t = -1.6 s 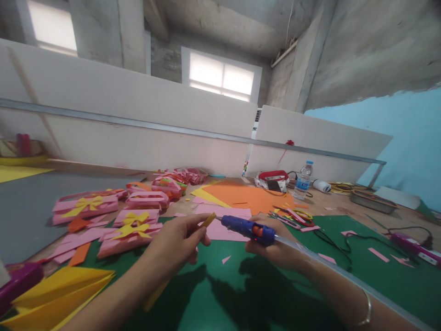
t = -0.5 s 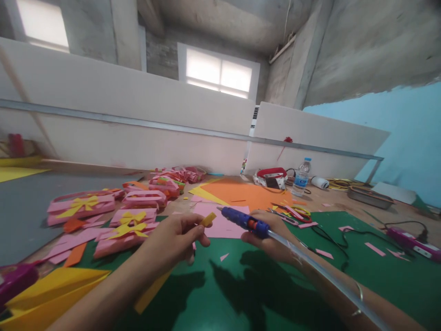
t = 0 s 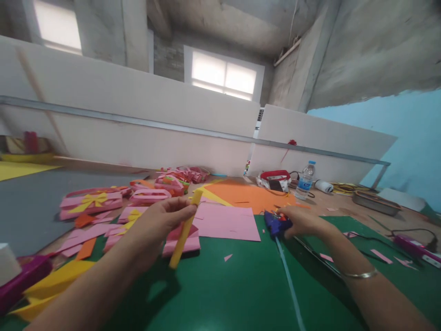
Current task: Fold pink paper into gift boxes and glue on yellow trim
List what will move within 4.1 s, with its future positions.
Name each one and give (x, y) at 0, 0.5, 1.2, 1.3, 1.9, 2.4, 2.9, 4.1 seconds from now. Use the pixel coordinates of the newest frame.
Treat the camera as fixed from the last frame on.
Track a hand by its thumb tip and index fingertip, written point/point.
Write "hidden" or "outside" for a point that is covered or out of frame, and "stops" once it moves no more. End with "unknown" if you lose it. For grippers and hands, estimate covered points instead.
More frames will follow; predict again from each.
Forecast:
blue hot glue gun: (276, 224) (291, 226) stops
yellow paper strip: (186, 229) (198, 249) (224, 219) (220, 228) (218, 228) (214, 232) (215, 237) (215, 233)
folded pink paper gift box: (183, 241) (183, 241) (189, 239) (189, 244) (201, 246) (206, 251) (203, 250) (200, 247)
left hand: (204, 205)/(195, 210) (211, 216)/(209, 219) (195, 229)/(191, 232) (198, 227)/(192, 234) (210, 225)/(208, 229) (211, 226)/(210, 229) (217, 233)/(210, 227) (218, 235)/(213, 224)
right hand: (285, 234)/(278, 220) (212, 208)/(200, 224) (225, 223)/(225, 221) (222, 228)/(223, 228) (218, 231)/(224, 230) (220, 231)/(217, 233) (219, 235)/(215, 237) (221, 237)/(213, 227)

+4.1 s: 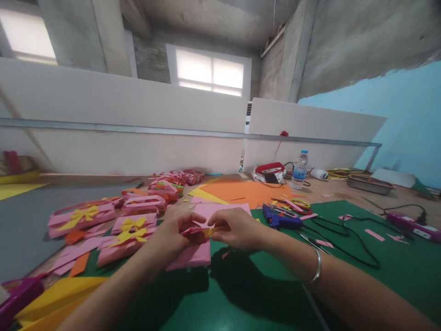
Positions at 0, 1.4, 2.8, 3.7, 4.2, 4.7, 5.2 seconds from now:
yellow paper strip: (209, 233) (212, 241) (214, 221) (210, 210) (216, 215) (221, 224) (226, 237)
folded pink paper gift box: (193, 249) (197, 253) (206, 215) (209, 206) (203, 213) (205, 218) (210, 212)
left hand: (211, 234)/(206, 224) (215, 243)/(211, 230) (214, 219)/(213, 229) (200, 208)/(196, 211) (203, 215)/(195, 196) (206, 226)/(204, 233) (214, 239)/(220, 236)
right hand: (215, 236)/(207, 227) (216, 243)/(213, 245) (207, 223)/(209, 210) (222, 210)/(226, 210) (220, 221)/(221, 219) (215, 233)/(213, 229) (295, 224)/(281, 216)

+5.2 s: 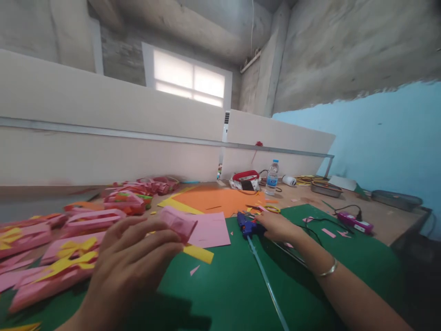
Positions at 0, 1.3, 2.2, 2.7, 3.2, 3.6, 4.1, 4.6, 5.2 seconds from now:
blue hot glue gun: (249, 225) (242, 239) (249, 235) (231, 278) stops
yellow paper strip: (193, 251) (192, 250) hidden hidden (181, 231) (169, 219) (169, 224) (170, 227) (173, 231)
folded pink paper gift box: (177, 226) (174, 223) hidden hidden (150, 219) (133, 217) (135, 223) (139, 224) (144, 225)
small thread snips: (255, 211) (255, 211) (255, 211) (255, 211) (255, 208) (201, 231) (168, 242) (172, 239) (208, 216)
left hand: (180, 255)/(186, 251) (175, 244)/(185, 247) unknown
right hand: (266, 230)/(254, 223) (242, 262)/(239, 240) (244, 259)/(246, 245) (275, 218)/(274, 223) (258, 221)/(255, 219) (214, 240)/(211, 243) (183, 235)/(186, 241) (184, 240)/(187, 245) (211, 218)/(208, 221)

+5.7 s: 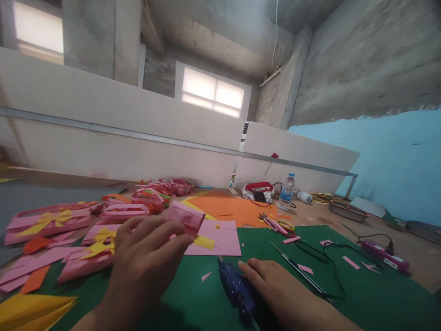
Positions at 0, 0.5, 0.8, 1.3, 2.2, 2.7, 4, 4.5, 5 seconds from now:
blue hot glue gun: (238, 290) (268, 242) (264, 253) (259, 252) (259, 262) (277, 250) (284, 258) stops
yellow paper strip: (203, 242) (201, 242) (203, 244) (203, 245) (204, 246) (211, 256) (208, 266) (207, 266) (202, 269)
folded pink paper gift box: (185, 221) (184, 217) (187, 218) (187, 219) (186, 220) (196, 225) (203, 236) (205, 236) (207, 240)
left hand: (187, 234)/(194, 244) (186, 235)/(196, 242) (185, 240)/(197, 244) (185, 242)/(197, 246) (187, 241)/(199, 247) (185, 245)/(199, 250) unknown
right hand: (268, 313)/(239, 272) (268, 265)/(255, 256) (267, 275)/(253, 271) (261, 275)/(250, 277) (259, 294)/(255, 292) (286, 257)/(272, 240) (205, 277)/(215, 265) (205, 278)/(204, 264) (206, 287)/(204, 285)

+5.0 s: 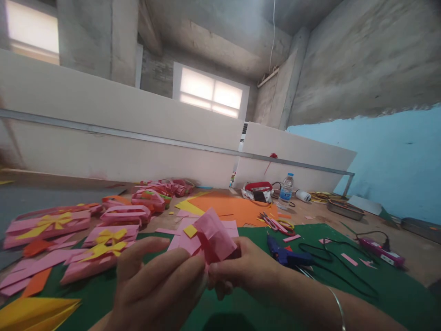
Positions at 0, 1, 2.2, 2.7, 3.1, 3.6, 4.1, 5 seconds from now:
blue hot glue gun: (285, 255) (285, 255) (282, 254) (281, 232) (250, 219) (247, 265) (235, 284) (235, 288)
yellow paper strip: (206, 268) hidden (189, 264) (179, 267) (207, 242) (206, 236) (205, 242) (206, 242)
folded pink paper gift box: (210, 239) (217, 236) (204, 246) (199, 253) (199, 257) (197, 251) (194, 257) (194, 260)
left hand: (197, 266)/(203, 278) (202, 261)/(220, 265) (199, 236)/(192, 253) (195, 239)/(197, 240) (200, 239)/(199, 240) (196, 234)/(194, 226) (194, 239)/(194, 222) (196, 240)/(198, 224)
right hand: (210, 285)/(208, 283) (211, 270)/(214, 278) (317, 267)/(291, 247) (284, 245)/(275, 233) (248, 240)/(235, 228) (256, 287)/(241, 264) (250, 300)/(234, 280) (257, 296)/(241, 284)

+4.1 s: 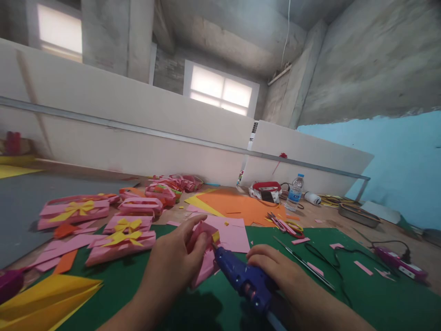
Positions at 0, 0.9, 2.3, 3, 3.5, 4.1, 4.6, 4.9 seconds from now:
blue hot glue gun: (245, 280) (245, 284) (242, 221) (261, 212) (263, 213) (244, 242) (236, 259) (234, 261)
yellow paper strip: (216, 237) (217, 238) hidden (210, 237) (210, 236) (202, 238) stops
folded pink paper gift box: (205, 251) (206, 254) (217, 261) (229, 242) (227, 243) (216, 248) (215, 243) (215, 243)
left hand: (205, 233)/(206, 217) (208, 235)/(209, 219) (221, 238)/(223, 228) (215, 230)/(214, 224) (217, 236)/(212, 235) (207, 230)/(203, 238) (206, 228)/(202, 238) (209, 227)/(202, 238)
right hand: (261, 298)/(244, 276) (267, 295)/(251, 281) (227, 253)/(233, 233) (244, 228)/(248, 221) (247, 229)/(252, 223) (235, 261)/(244, 259) (228, 282)/(241, 268) (232, 266)/(234, 267)

